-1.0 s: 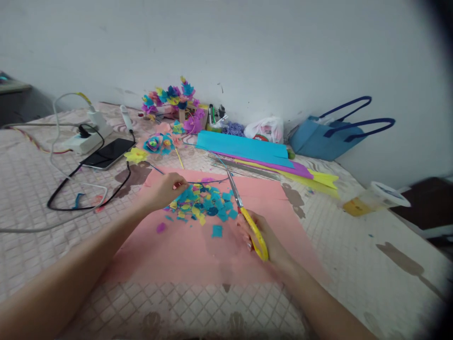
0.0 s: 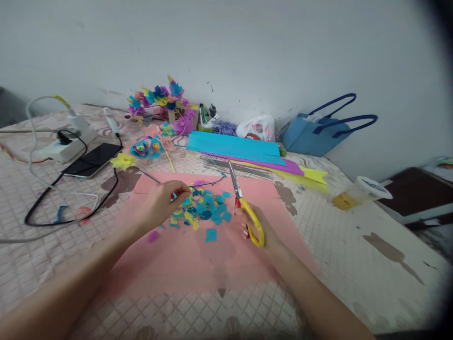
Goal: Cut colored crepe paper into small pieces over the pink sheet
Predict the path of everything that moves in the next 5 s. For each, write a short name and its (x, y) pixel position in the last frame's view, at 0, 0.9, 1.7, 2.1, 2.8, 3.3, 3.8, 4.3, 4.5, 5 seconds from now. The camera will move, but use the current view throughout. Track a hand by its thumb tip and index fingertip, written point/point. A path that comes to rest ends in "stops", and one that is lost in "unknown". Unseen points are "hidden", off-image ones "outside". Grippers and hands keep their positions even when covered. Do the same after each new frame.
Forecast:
scissors with yellow and red handles: (241, 201) (247, 202) (241, 203) (228, 200) (239, 196) (234, 201) stops
small blue crepe paper square: (211, 235) (211, 235) (220, 220) (222, 215) (223, 219) (222, 221) (222, 229) stops
left hand: (187, 193)/(189, 196) (207, 226)/(210, 229) (212, 217)/(215, 214) (217, 217)/(221, 210) (221, 223)/(219, 214) (223, 224)/(219, 219) (223, 226)/(217, 230) (221, 221)/(223, 218) (221, 230)/(226, 224) (222, 227)/(218, 229)
right hand: (231, 209)/(237, 213) (236, 207)/(242, 216) (227, 220)/(235, 215) (223, 219)/(229, 211) (227, 210)/(233, 211) (223, 223)/(229, 216) stops

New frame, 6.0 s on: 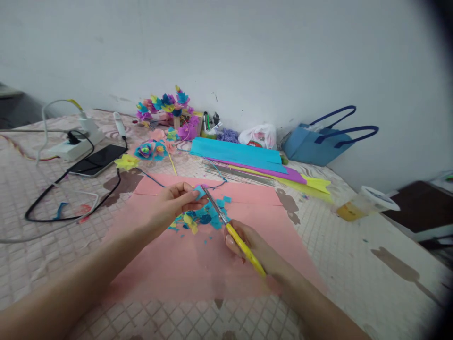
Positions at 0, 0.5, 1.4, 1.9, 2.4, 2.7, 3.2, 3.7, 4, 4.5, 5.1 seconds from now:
scissors with yellow and red handles: (228, 226) (227, 225) (227, 226) (226, 224) (230, 219) (234, 214) (236, 209) (233, 211) (234, 208) (244, 206) (236, 209)
small blue crepe paper square: (200, 192) (201, 194) (200, 194) (201, 193) (203, 196) (206, 200) (212, 214) (222, 243) (221, 237) (220, 225) (219, 228)
left hand: (204, 192)/(194, 196) (206, 192)/(195, 198) (204, 193)/(195, 198) (202, 192)/(194, 197) (206, 195)/(196, 199) (208, 201)/(200, 204) (214, 214)/(211, 215) (221, 240)/(222, 245) (220, 235)/(225, 235) (226, 227)/(221, 223) (221, 231)/(217, 221)
right hand: (219, 242)/(230, 242) (219, 242)/(230, 242) (224, 244)/(233, 241) (222, 236)/(232, 242) (228, 229)/(230, 239) (237, 219)/(229, 234) (234, 217)/(227, 229) (220, 238)/(224, 231) (220, 235)/(225, 229) (225, 223)/(233, 223) (220, 229)/(229, 226)

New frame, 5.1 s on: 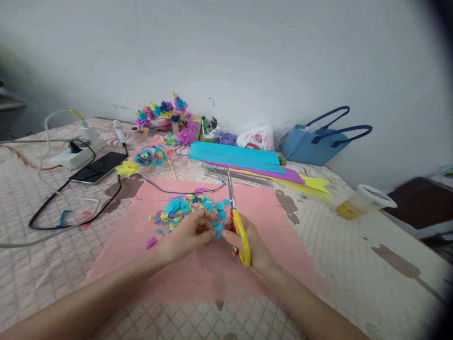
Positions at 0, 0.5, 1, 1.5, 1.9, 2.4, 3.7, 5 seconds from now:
left hand: (221, 233)/(216, 223) (212, 237)/(221, 231) (219, 234)/(219, 236) (223, 233)/(217, 234) (221, 231)/(216, 233) (223, 233)/(217, 227) (223, 232)/(216, 236) (221, 234)/(217, 237)

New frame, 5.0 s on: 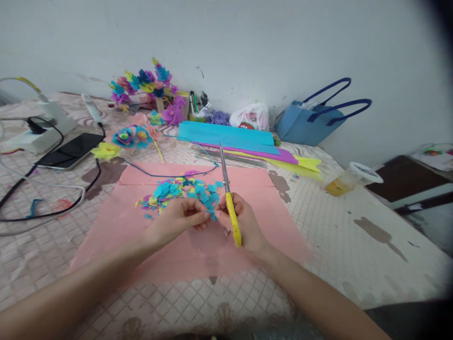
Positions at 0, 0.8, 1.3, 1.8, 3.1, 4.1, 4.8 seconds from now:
scissors with yellow and red handles: (228, 195) (227, 195) (228, 195) (226, 196) (224, 197) (218, 200) (214, 211)
small blue crepe paper square: (212, 215) (212, 215) (212, 215) (212, 218) (211, 216) (210, 212) (189, 178)
left hand: (213, 216)/(209, 219) (211, 214)/(204, 219) (214, 219)/(208, 220) (212, 215)/(206, 221) (215, 223)/(208, 225) (211, 213)/(205, 219) (190, 175)/(186, 183)
right hand: (214, 214)/(221, 208) (213, 214)/(221, 209) (213, 213)/(221, 209) (212, 216)/(221, 210) (211, 216)/(221, 210) (204, 222)/(214, 211) (202, 226)/(213, 225)

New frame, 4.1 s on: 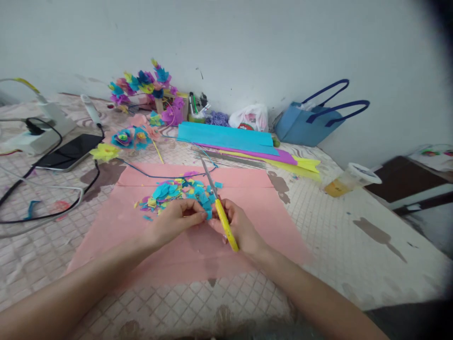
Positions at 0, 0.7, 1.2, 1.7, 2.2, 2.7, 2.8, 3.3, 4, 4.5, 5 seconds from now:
scissors with yellow and red handles: (217, 201) (213, 212) (212, 213) (212, 214) stops
small blue crepe paper square: (209, 213) (188, 179) (185, 176) stops
left hand: (210, 215)/(204, 221) (189, 176)/(185, 184) (184, 173)/(184, 182) stops
right hand: (203, 223)/(213, 212) (201, 227)/(212, 227) unknown

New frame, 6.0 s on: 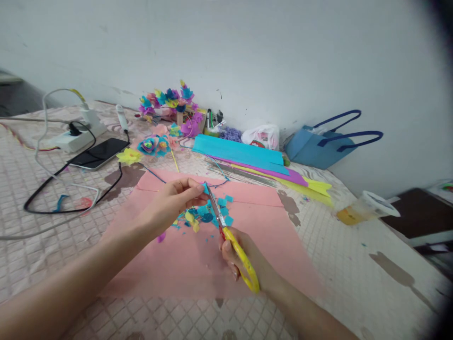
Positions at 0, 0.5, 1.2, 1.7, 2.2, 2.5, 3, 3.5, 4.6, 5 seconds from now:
scissors with yellow and red handles: (224, 228) (235, 214) (241, 210) (239, 212) (237, 214) (243, 212) (238, 216) (238, 217) (247, 210) (247, 209)
small blue crepe paper square: (206, 189) (203, 202) (220, 236) (221, 239) (221, 241) (222, 234) (222, 237) (226, 227) (220, 228) (219, 231)
left hand: (207, 187)/(201, 193) (207, 204)/(203, 208) (223, 235)/(218, 239) (224, 241)/(222, 243) (224, 242)/(221, 244) (223, 238)/(220, 231) (225, 233)/(223, 232) (229, 230)/(225, 226) (214, 230)/(220, 225) (215, 233)/(220, 227)
right hand: (219, 241)/(226, 250) (241, 216)/(225, 235) (224, 236)/(231, 226) (224, 237)/(230, 228) (224, 239)/(229, 229) (226, 234)/(232, 227) (222, 237)/(230, 227) (222, 237)/(230, 226) (231, 220)/(233, 225) (231, 226)/(234, 224)

